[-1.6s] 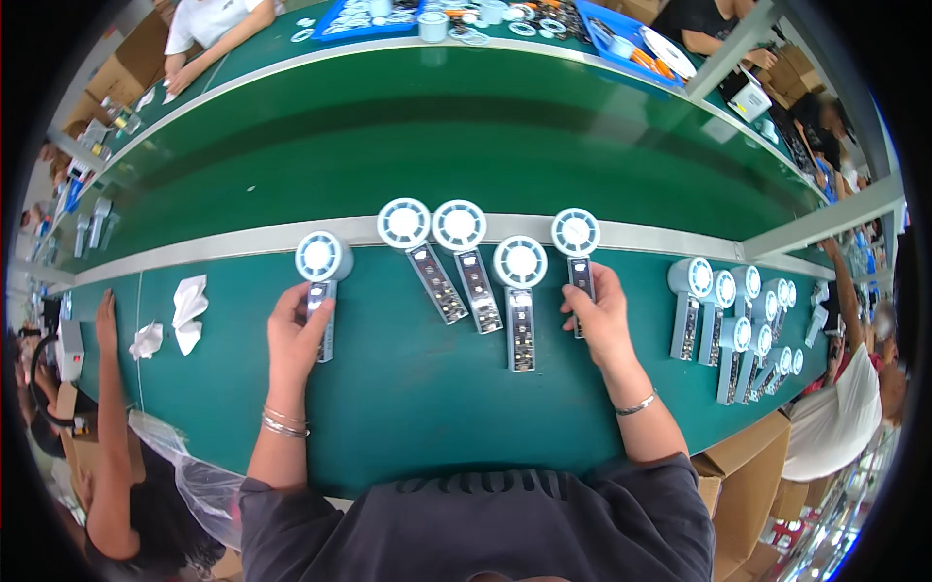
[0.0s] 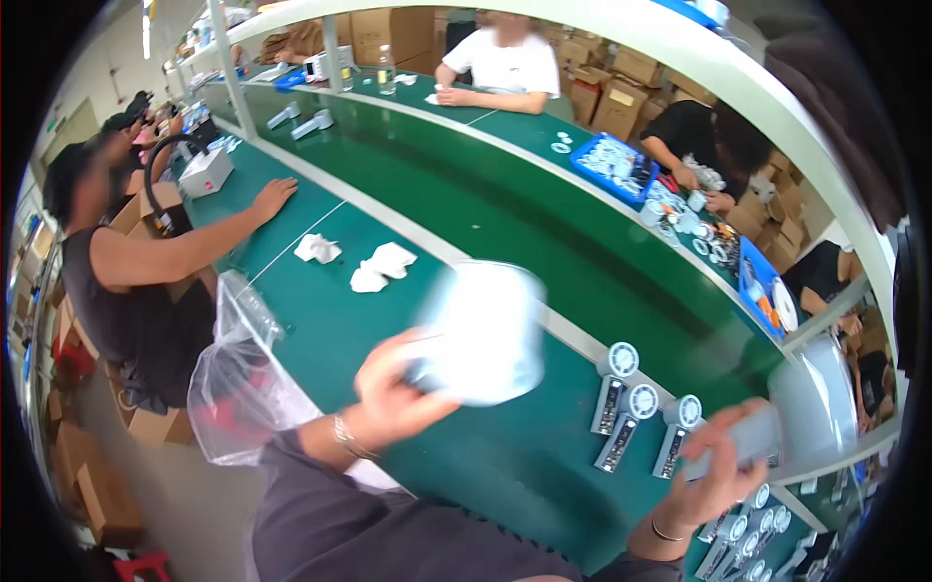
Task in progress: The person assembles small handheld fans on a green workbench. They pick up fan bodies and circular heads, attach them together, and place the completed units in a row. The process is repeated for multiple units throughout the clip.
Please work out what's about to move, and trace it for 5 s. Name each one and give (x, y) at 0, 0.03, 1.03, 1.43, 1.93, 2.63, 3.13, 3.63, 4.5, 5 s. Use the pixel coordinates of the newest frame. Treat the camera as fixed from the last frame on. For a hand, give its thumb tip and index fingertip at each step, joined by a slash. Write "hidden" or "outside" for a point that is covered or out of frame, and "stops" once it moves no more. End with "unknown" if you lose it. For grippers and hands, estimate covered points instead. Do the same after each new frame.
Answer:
light blue handheld fan: (466, 343) (490, 334) (433, 463) (466, 395) (249, 445) (434, 342) (497, 431) (504, 333) (339, 458) (459, 402)
light blue handheld fan: (783, 425) (790, 453) (576, 506) (640, 456) outside outside (576, 470) (770, 470) outside (751, 539)
left hand: (442, 389)/(418, 332) (449, 381)/(425, 322) (408, 473)/(432, 448) (432, 430)/(447, 386) (359, 441)/(339, 372) (536, 381)/(515, 347) (468, 441)/(483, 412) (486, 385)/(504, 345) (482, 385)/(490, 375) (515, 369)/(510, 346)
right hand: (752, 479)/(758, 470) (751, 484)/(758, 479) (578, 542)/(583, 520) (621, 504)/(636, 484) outside (725, 552)/(756, 545) (574, 497)/(580, 481) (721, 515)/(745, 478) (736, 559)/(748, 546) (726, 474)/(734, 437)

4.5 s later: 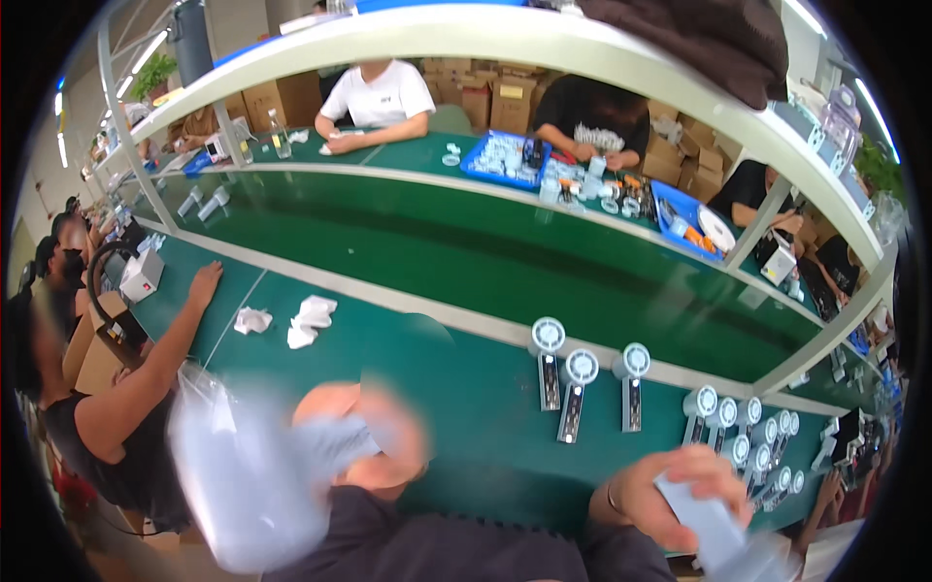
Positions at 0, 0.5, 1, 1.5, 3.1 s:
light blue handheld fan: (277, 469) (377, 408) (417, 338) (261, 486) (420, 297)
light blue handheld fan: (724, 541) (729, 453) (742, 420) (729, 564) (723, 362)
left hand: (372, 384)/(376, 373) (414, 366)/(406, 348) (411, 390)/(393, 366) (375, 452)/(334, 417) (442, 361)/(425, 331)
right hand: (721, 478)/(729, 460) (668, 399)/(664, 361) (710, 458)/(722, 447) (739, 566)/(761, 543) (653, 418)/(675, 376)

